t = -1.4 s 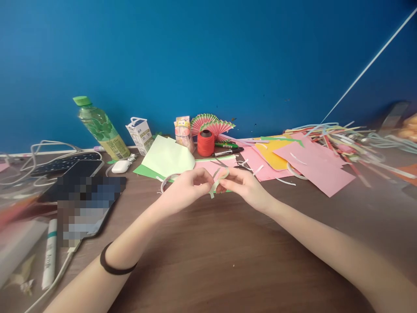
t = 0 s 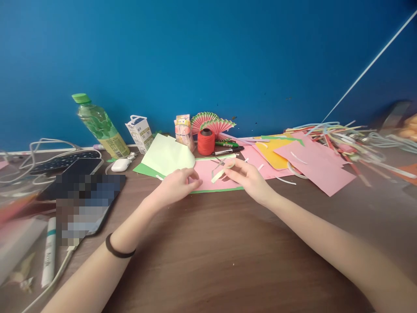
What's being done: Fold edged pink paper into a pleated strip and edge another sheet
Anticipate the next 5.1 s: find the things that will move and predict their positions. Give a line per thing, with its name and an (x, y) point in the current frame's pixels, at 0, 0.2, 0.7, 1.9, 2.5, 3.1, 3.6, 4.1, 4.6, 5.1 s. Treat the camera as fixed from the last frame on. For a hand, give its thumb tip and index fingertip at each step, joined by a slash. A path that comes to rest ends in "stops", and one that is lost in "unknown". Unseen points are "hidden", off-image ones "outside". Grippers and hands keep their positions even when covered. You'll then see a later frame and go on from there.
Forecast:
pink sheet with green edging: (207, 177) (207, 177) (207, 177) (213, 188) (214, 191) stops
pale green paper strip: (220, 174) (222, 173) (230, 162) (228, 165) (224, 171) (225, 170) (210, 177) (211, 184) (213, 196) (214, 202)
thin tape roll: (176, 183) (176, 183) (148, 182) (152, 182) stops
left hand: (202, 181)/(200, 183) (188, 189)/(188, 185) (172, 178)/(175, 177) (197, 179)/(202, 180) (201, 196)/(207, 182) (211, 182)/(214, 187) (193, 182)/(189, 190) (186, 184)/(181, 195) (190, 198)/(186, 201) (191, 205)/(186, 205)
right hand: (226, 171)/(224, 174) (226, 168)/(225, 169) (236, 159)/(235, 161) (239, 158)/(238, 161) (235, 163)/(232, 165) (229, 174)/(228, 174) (232, 186)/(236, 182) (237, 189)/(235, 183) (240, 196)/(239, 196) (240, 202)/(241, 204)

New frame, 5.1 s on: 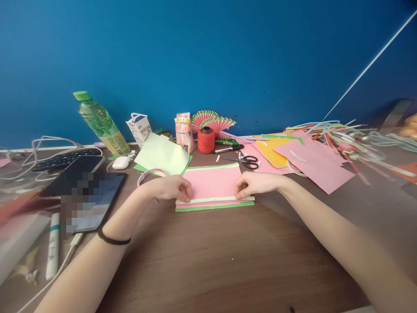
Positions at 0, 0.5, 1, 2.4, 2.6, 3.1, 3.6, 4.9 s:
left hand: (190, 202)/(186, 202) (190, 203)/(187, 203) (189, 206)/(185, 205) (187, 208)/(185, 206) (187, 208)/(185, 206) (188, 208)/(185, 205) (188, 208)/(184, 205) (181, 208)/(178, 206)

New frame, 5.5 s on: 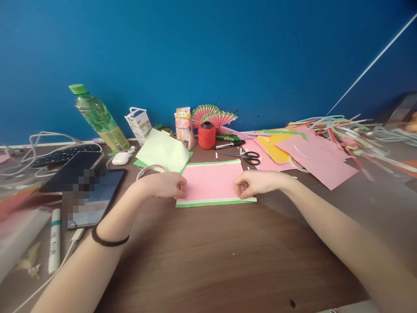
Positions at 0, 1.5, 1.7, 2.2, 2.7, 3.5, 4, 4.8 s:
left hand: (185, 197)/(179, 198) (202, 201)/(191, 205) (210, 193)/(194, 203) (214, 198)/(196, 196) stops

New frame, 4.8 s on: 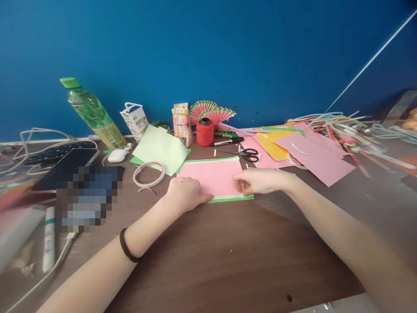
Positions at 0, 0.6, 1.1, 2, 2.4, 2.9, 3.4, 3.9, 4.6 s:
pale green paper strip: (216, 197) (216, 197) (217, 197) (216, 196) (216, 197) (215, 198) (221, 198) (228, 199) (219, 199)
left hand: (212, 196)/(194, 194) (213, 196)/(194, 196) (213, 196)/(194, 195) (213, 195)/(194, 196) (213, 195)/(194, 196) (208, 196)/(194, 198) (214, 194)/(218, 192) (224, 199)/(230, 182) (213, 186)/(216, 173)
right hand: (250, 193)/(245, 193) (248, 196)/(254, 185) (223, 196)/(239, 189) (240, 196)/(250, 188) (240, 195)/(249, 189) (225, 198)/(238, 189) (225, 196)/(236, 189) (230, 196)/(241, 189) (215, 177)/(215, 163)

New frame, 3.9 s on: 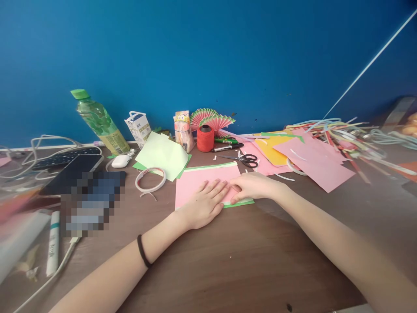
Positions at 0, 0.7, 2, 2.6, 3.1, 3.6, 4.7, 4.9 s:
pink sheet with green edging: (211, 185) (209, 185) (209, 197) (210, 198) (210, 197) (205, 195) (205, 174) (207, 175)
pale green paper strip: (228, 204) (220, 204) (216, 212) (227, 213) (226, 214) (221, 212) hidden hidden
thin tape roll: (150, 180) (150, 180) (150, 180) (127, 189) (130, 192) stops
stack of green paper sheets: (162, 155) (162, 155) (152, 164) (154, 162) (152, 168) stops
left hand: (224, 205)/(230, 187) (213, 192)/(217, 179) (197, 185)/(190, 179) (176, 178)/(173, 170) (187, 177)/(188, 173) (196, 177)/(194, 160) (185, 203)/(184, 195) (186, 198)/(185, 199)
right hand: (231, 202)/(241, 194) (215, 183)/(216, 169) (227, 181)/(227, 171) (232, 176)/(232, 169) (237, 184)/(243, 179) (233, 179)/(227, 171) (235, 181)/(236, 186) (235, 189)/(239, 191)

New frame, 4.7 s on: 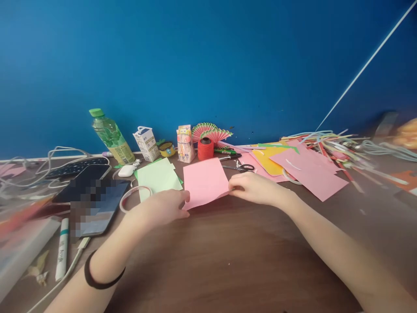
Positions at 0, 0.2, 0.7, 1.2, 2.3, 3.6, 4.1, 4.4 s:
left hand: (187, 210)/(186, 203) (188, 206)/(187, 207) (190, 210)/(184, 212) (193, 210)/(186, 212) (191, 214)/(186, 216) stops
right hand: (233, 190)/(234, 195) (234, 197)/(237, 199) (233, 211)/(237, 208) (235, 204)/(234, 203) (229, 208)/(232, 208) stops

